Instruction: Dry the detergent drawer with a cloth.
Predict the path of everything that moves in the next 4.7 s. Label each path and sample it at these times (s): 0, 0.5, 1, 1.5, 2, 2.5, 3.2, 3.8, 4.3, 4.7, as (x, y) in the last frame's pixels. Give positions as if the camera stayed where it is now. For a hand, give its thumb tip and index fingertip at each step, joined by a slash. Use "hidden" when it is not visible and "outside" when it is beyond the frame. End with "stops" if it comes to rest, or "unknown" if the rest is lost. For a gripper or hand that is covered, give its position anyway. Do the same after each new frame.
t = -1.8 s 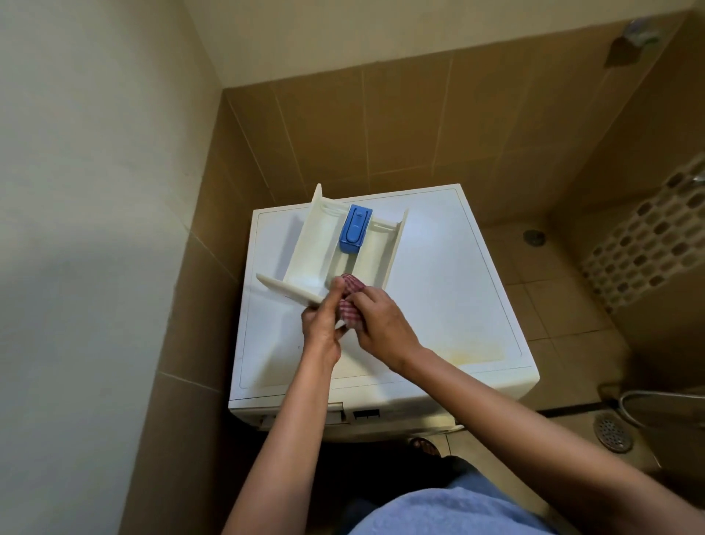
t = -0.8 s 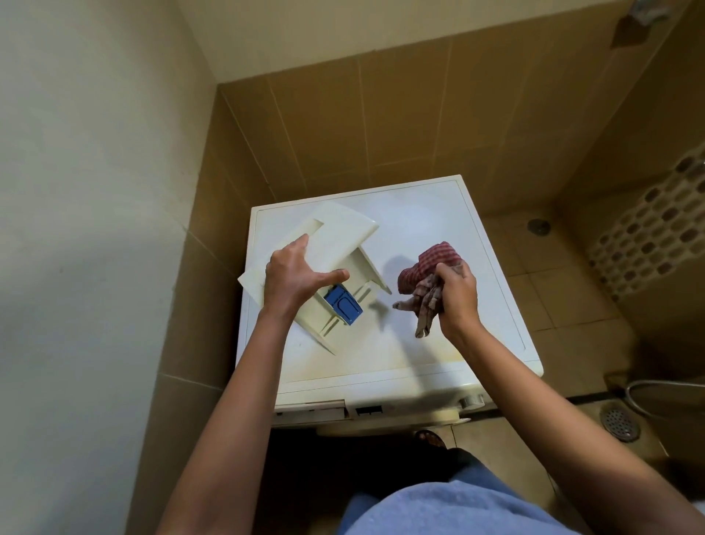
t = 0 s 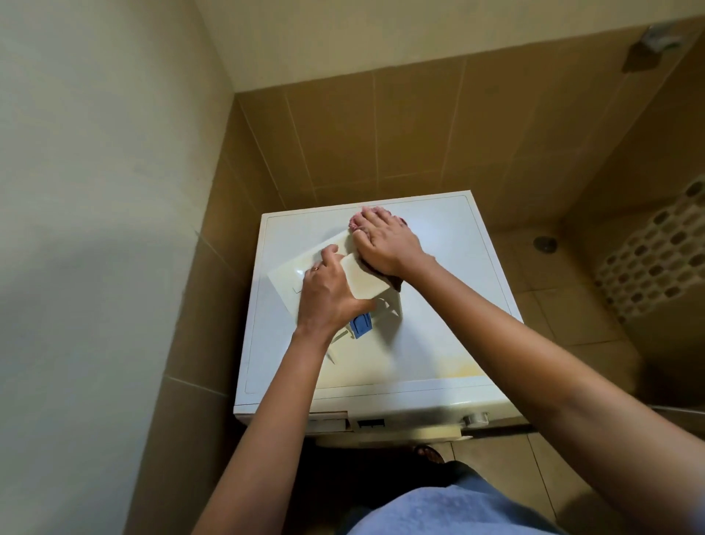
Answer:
white detergent drawer with blue insert: (344, 287) (347, 282) (347, 284) (364, 274) (346, 298) (356, 290) (362, 293) (362, 302) (353, 310) (368, 284)
red checkered cloth: (383, 234) (396, 254) (408, 252) (325, 284) (385, 225) (420, 264) (387, 240) (379, 248) (366, 248) (346, 279)
left hand: (380, 300)/(337, 252) (386, 296)/(344, 254) (283, 270)/(290, 267) (250, 281)/(306, 278) (283, 269)/(313, 277) (295, 265)/(314, 269) (301, 261)/(317, 275) (305, 274)/(324, 282) (299, 286)/(318, 291) (294, 289)/(317, 286)
right hand: (357, 230)/(356, 212) (389, 225)/(395, 233) (407, 229)/(408, 237) (291, 326)/(285, 290) (337, 237)/(333, 228) (423, 228)/(416, 245) (387, 260)/(389, 257) (372, 265)/(379, 272) (354, 260)/(357, 261) (299, 304)/(309, 272)

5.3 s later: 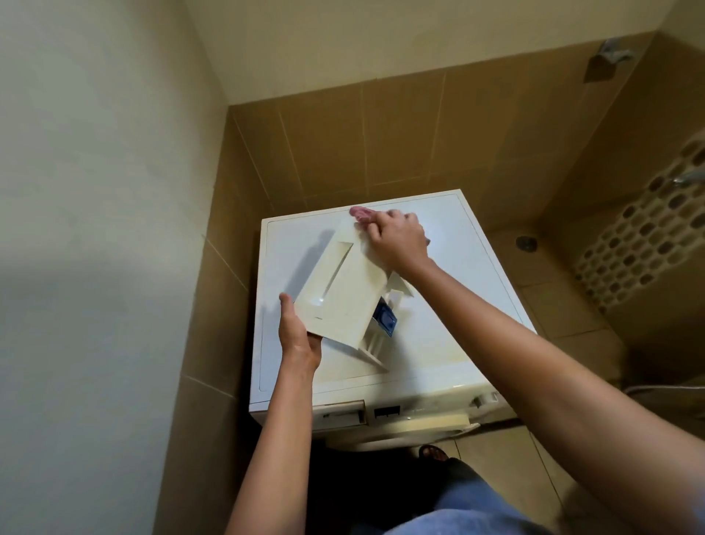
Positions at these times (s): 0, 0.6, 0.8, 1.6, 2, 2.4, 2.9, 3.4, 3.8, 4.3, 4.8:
white detergent drawer with blue insert: (350, 292) (363, 295) (372, 305) (376, 317) (377, 315) (382, 318) stops
red checkered cloth: (369, 218) (368, 299) (366, 304) (405, 272) (399, 281) (385, 297) (379, 307) (354, 288) (376, 313) (433, 316) (400, 333)
left hand: (287, 292)/(314, 292) (310, 321)/(325, 329) (324, 312)/(314, 317) (341, 306)/(335, 306) (339, 304)/(335, 304) (340, 307)/(333, 307) (342, 304)/(338, 303) (335, 305)/(337, 301) (335, 305)/(337, 303) (338, 302)/(340, 302) (342, 296)/(343, 304)
right hand: (374, 223)/(372, 220) (352, 308)/(363, 308) (355, 320)/(361, 317) (401, 257)/(394, 274) (370, 292)/(376, 297) (376, 299)/(374, 302) (359, 305)/(357, 310) (350, 314)/(341, 299) (392, 340)/(374, 342) (414, 331)/(418, 333) (382, 363)/(381, 353)

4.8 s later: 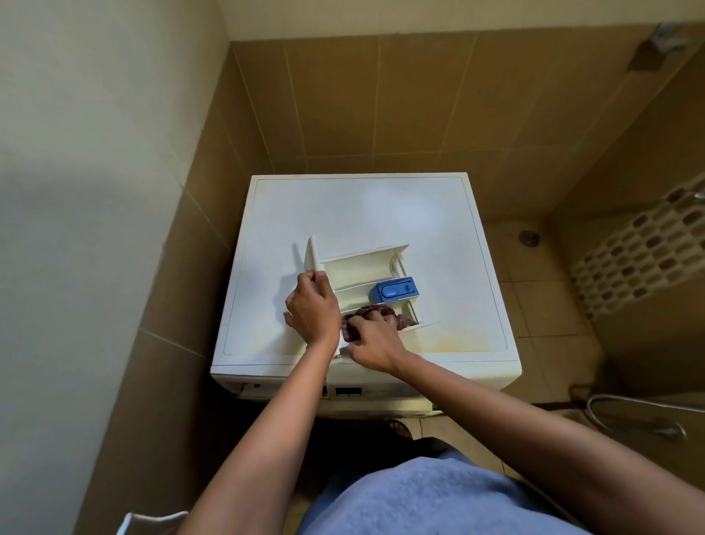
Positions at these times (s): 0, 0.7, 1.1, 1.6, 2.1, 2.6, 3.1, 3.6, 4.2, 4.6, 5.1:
red checkered cloth: (372, 318) (376, 285) (377, 288) (380, 292) (373, 298) (382, 294) (388, 298) (374, 295) (409, 265) (371, 267) (406, 274)
left hand: (316, 272)/(318, 280) (314, 273)/(316, 281) (315, 273)/(317, 281) (315, 273)/(317, 280) (314, 273)/(317, 280) (314, 273)/(315, 278) (321, 264)/(322, 270) (332, 256)/(331, 263) stops
right hand: (347, 346)/(350, 335) (367, 316)/(370, 299) (363, 307)/(361, 302) (346, 310)/(347, 310) (349, 309)/(347, 310) (341, 309)/(344, 312) (343, 300)/(344, 303) (351, 302)/(355, 303) (392, 270)/(382, 275) (346, 273)/(350, 286) (374, 270)/(389, 292)

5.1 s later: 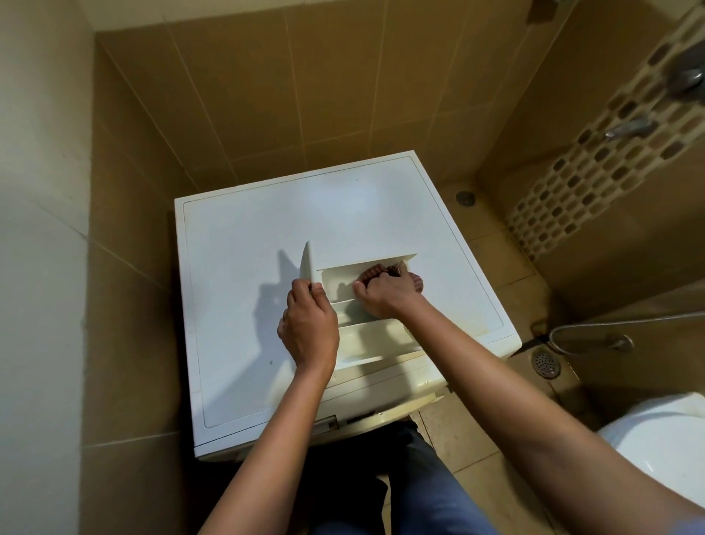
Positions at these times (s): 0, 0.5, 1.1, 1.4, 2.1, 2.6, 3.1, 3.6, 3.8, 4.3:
white detergent drawer with blue insert: (361, 311) (364, 311) (353, 306) (349, 304) (352, 305) (347, 304) (332, 298) (349, 296) stops
red checkered cloth: (390, 276) (382, 279) (428, 284) (422, 282) (424, 291) (415, 274) (429, 283) (428, 323) stops
left hand: (311, 285)/(311, 292) (313, 283)/(312, 290) (297, 296)/(297, 292) (291, 297)/(293, 295) (295, 296)/(300, 294) (291, 301)/(300, 305) (276, 308)/(285, 313) (308, 291)/(302, 288) stops
right hand: (357, 281)/(375, 298) (369, 265)/(371, 284) (426, 252)/(414, 268) (405, 257)/(404, 272) (416, 253)/(401, 273) (407, 259)/(406, 264) (444, 265)/(421, 281) (412, 281)/(404, 291) (412, 280)/(421, 309) (411, 282)/(414, 302)

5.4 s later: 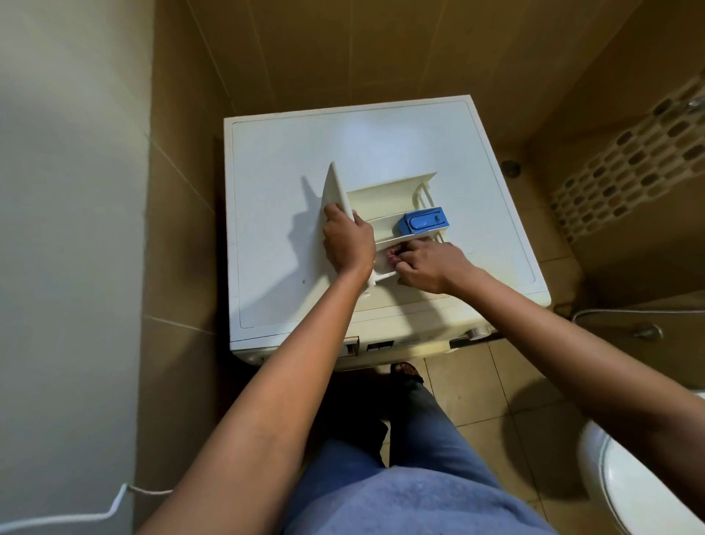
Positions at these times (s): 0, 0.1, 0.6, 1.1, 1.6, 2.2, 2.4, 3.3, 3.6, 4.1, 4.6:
white detergent drawer with blue insert: (383, 225) (384, 226) (390, 228) (389, 230) (378, 242) (374, 348) (369, 403) (301, 494) (302, 499) (311, 517) (319, 461)
red checkered cloth: (401, 254) (423, 251) (418, 257) (413, 261) (421, 252) (425, 346) (420, 436) (372, 466) (364, 404) (434, 386) (455, 419)
left hand: (349, 212)/(341, 213) (350, 213)/(341, 213) (352, 213)/(342, 213) (356, 207)/(342, 214) (371, 224)/(348, 240) (341, 346)/(345, 360) (339, 401)/(343, 390) (282, 510)/(290, 496) (290, 531)/(293, 528) (300, 525)/(295, 534) (319, 474)/(310, 484)
right hand: (396, 262)/(398, 265) (404, 255)/(409, 258) (391, 270)/(392, 266) (391, 282)/(385, 269) (411, 274)/(390, 265) (422, 371)/(405, 350) (423, 473)/(413, 436) (366, 504)/(364, 439) (359, 430)/(374, 378) (451, 388)/(435, 374) (470, 417)/(460, 397)

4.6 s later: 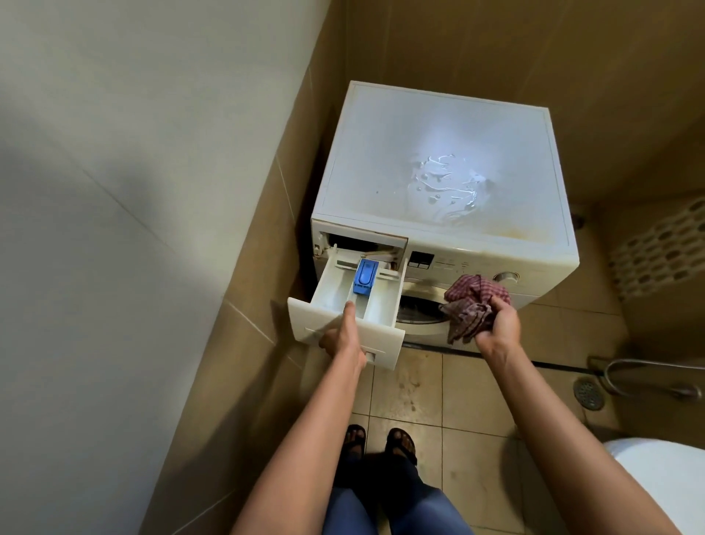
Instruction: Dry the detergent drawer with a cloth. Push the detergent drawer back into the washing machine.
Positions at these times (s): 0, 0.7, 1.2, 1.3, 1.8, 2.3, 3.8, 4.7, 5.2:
white detergent drawer with blue insert: (355, 303) (357, 295) (344, 292) (343, 293) (348, 285) (349, 284) (349, 280) (352, 266) (360, 244)
red checkered cloth: (471, 306) (462, 210) (465, 220) stops
left hand: (355, 305)/(340, 326) (356, 303)/(339, 321) (343, 303)/(330, 323) (344, 305)/(330, 323) (349, 301)/(339, 319) (351, 300)/(337, 320) (351, 293)/(341, 312) (346, 253)/(348, 271) (346, 235)/(343, 242)
right hand: (484, 299)/(480, 291) (445, 239)/(455, 216) (377, 297)/(388, 298) (374, 303)/(385, 296) (381, 307)/(386, 285) (383, 309)/(383, 288) (383, 301)/(384, 284) (398, 273)/(396, 287) (394, 249)/(394, 252)

